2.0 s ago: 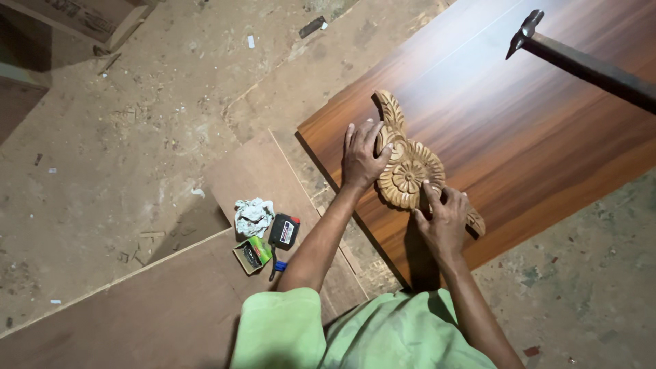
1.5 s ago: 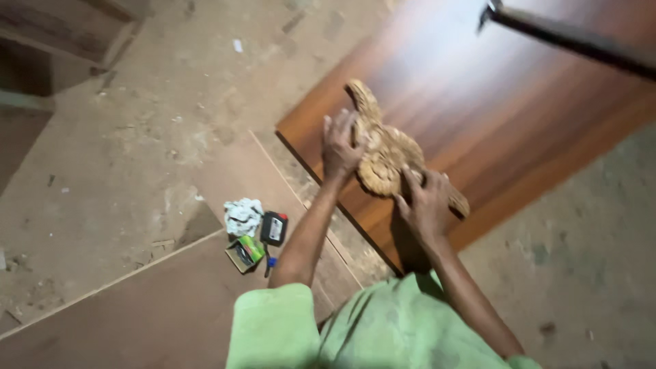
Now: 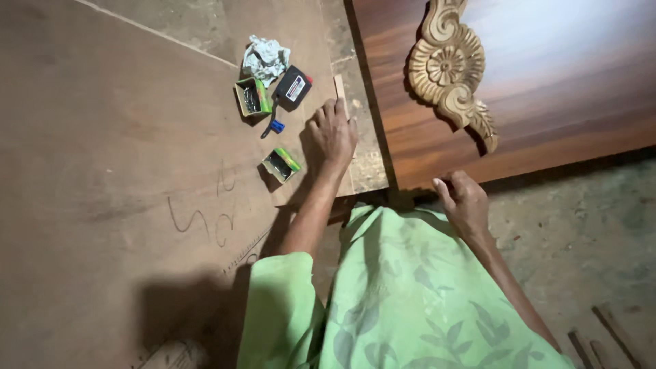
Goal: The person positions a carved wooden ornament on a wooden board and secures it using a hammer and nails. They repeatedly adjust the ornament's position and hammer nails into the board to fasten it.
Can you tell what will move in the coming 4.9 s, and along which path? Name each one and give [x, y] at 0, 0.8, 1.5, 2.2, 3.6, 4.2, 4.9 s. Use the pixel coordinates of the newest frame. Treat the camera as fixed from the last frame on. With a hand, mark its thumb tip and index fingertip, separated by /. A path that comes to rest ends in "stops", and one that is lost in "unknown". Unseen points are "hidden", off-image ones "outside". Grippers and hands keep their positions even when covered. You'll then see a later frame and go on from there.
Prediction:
carved wooden floral ornament: [447, 66] [447, 66] [447, 66] [447, 66] [447, 66] [439, 71] [434, 85]
thin pale wooden strip: [341, 108] [378, 121] [457, 177] [446, 174] outside outside outside
left hand: [356, 120]/[340, 100] [374, 137]/[369, 122] [426, 182]/[420, 160] [405, 179]/[396, 170] outside outside outside
right hand: [436, 181]/[444, 180] [469, 194]/[476, 191] [475, 190]/[473, 172] [468, 181]/[460, 165] [491, 113]/[495, 89] [484, 107]/[487, 81] [494, 52]/[498, 30]

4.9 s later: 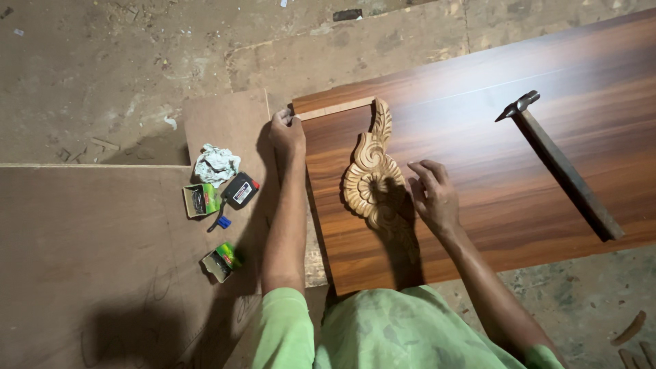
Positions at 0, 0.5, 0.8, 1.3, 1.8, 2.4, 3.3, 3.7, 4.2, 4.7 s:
thin pale wooden strip: [331, 110] [363, 155] [448, 286] [429, 306] [429, 305] [495, 231] [361, 72] [361, 71] [360, 69] [354, 70]
left hand: [294, 115]/[287, 109] [315, 155]/[307, 137] [418, 258]/[418, 233] [356, 233]/[344, 213] [356, 233]/[342, 212] [363, 230]/[348, 210] [397, 277]/[390, 283] [400, 275]/[387, 284] stops
right hand: [412, 181]/[412, 165] [430, 218]/[437, 200] [453, 300]/[452, 289] [434, 314]/[432, 308] [435, 312]/[434, 305] [504, 242]/[503, 236] [358, 63]/[358, 68] [359, 64]/[358, 72] [356, 62]/[359, 71] [349, 66]/[355, 72]

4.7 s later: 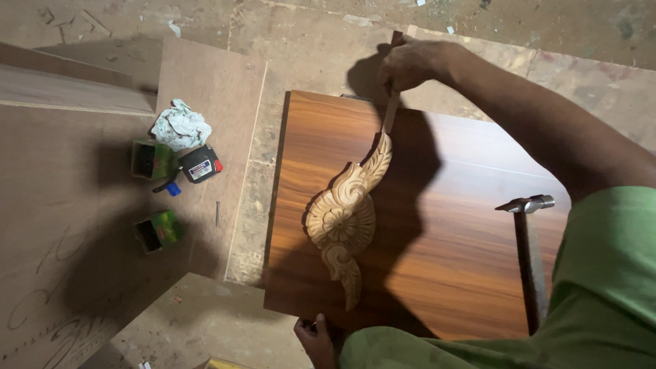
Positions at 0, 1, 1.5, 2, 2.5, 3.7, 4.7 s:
thin pale wooden strip: [394, 94] [398, 95] [399, 96] [411, 86] [446, 368] [355, 360] [355, 359]
left hand: [320, 312]/[305, 313] [317, 309]/[302, 308] [318, 307]/[304, 306] [308, 309]/[293, 305] [332, 305]/[329, 291] [328, 316]/[335, 306] [329, 315]/[337, 303]
right hand: [392, 86]/[394, 97] [399, 87]/[398, 100] [398, 88]/[394, 102] [420, 71]/[416, 75] outside outside/[356, 362] outside/[358, 361]

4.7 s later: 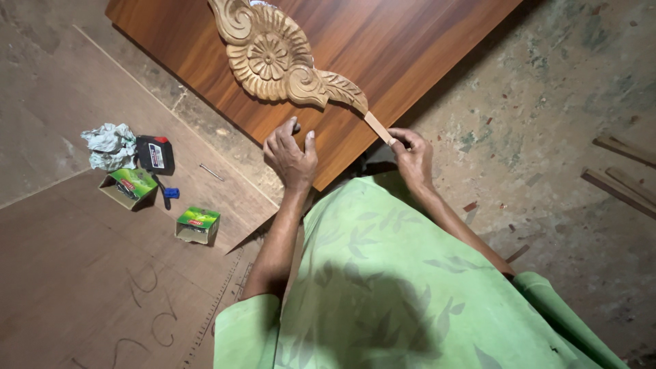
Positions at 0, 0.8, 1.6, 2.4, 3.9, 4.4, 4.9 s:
thin pale wooden strip: [384, 133] outside outside hidden [444, 70] [432, 84] [371, 88]
left hand: [312, 134]/[293, 118] [280, 94]/[255, 88] [281, 74]/[255, 82] [286, 71]/[260, 77] [336, 76]/[304, 62] [362, 93]/[340, 74] [337, 126]/[328, 123]
right hand: [394, 142]/[390, 132] outside outside outside [455, 79]/[450, 70] [448, 88]/[441, 75] [376, 101]/[359, 92]

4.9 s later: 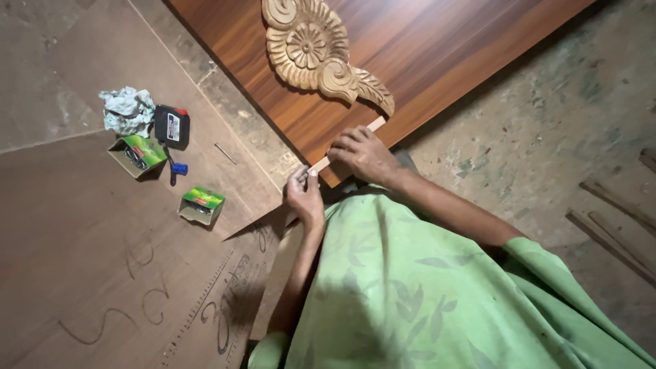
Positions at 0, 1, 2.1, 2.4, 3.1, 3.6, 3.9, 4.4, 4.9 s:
thin pale wooden strip: [344, 147] [341, 146] [332, 148] [333, 146] [334, 145] [335, 146] [334, 146] [325, 152] [329, 147]
left hand: [312, 171]/[305, 166] [312, 166]/[299, 163] [310, 177]/[286, 171] [309, 175]/[287, 169] [308, 172]/[288, 166] [310, 169]/[290, 166] [310, 168]/[290, 166] [308, 177]/[281, 177] [304, 183]/[282, 175]
right hand: [344, 161]/[330, 152] [346, 162]/[327, 148] [326, 158]/[315, 155] [334, 163]/[316, 152] [336, 156]/[319, 148] [336, 158]/[319, 150] [334, 159]/[318, 151] [321, 162]/[309, 160] [328, 164]/[311, 155]

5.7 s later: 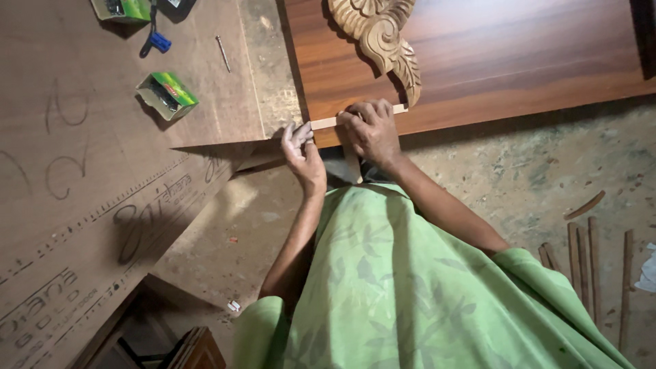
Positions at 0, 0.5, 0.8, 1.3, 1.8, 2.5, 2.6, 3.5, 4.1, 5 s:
carved wooden floral ornament: [372, 10] [372, 10] [372, 10] [372, 10] [372, 10] [372, 10] [372, 10] [362, 1] outside outside
thin pale wooden strip: [355, 117] [349, 118] [350, 116] [348, 115] [351, 115] [351, 119] [348, 118] [350, 116] [352, 114] [378, 111]
hammer with dark wooden handle: [646, 31] [646, 31] [646, 31] [646, 31] [646, 31] [646, 31] [646, 31] [646, 31] [646, 31] [622, 97]
left hand: [308, 141]/[291, 123] [304, 142]/[290, 126] [306, 141]/[285, 126] [306, 142]/[282, 124] [308, 141]/[287, 123] [316, 124]/[291, 117] [315, 123]/[286, 116] [313, 123]/[286, 116] [310, 119]/[279, 115] [421, 63]/[424, 45]
right hand: [349, 130]/[341, 117] [346, 132]/[336, 118] [339, 126]/[330, 118] [341, 125]/[331, 116] [343, 124]/[333, 116] [347, 134]/[342, 116] [369, 132]/[364, 114] [410, 101]/[416, 90] [432, 94]/[434, 80] [543, 123]/[564, 101]

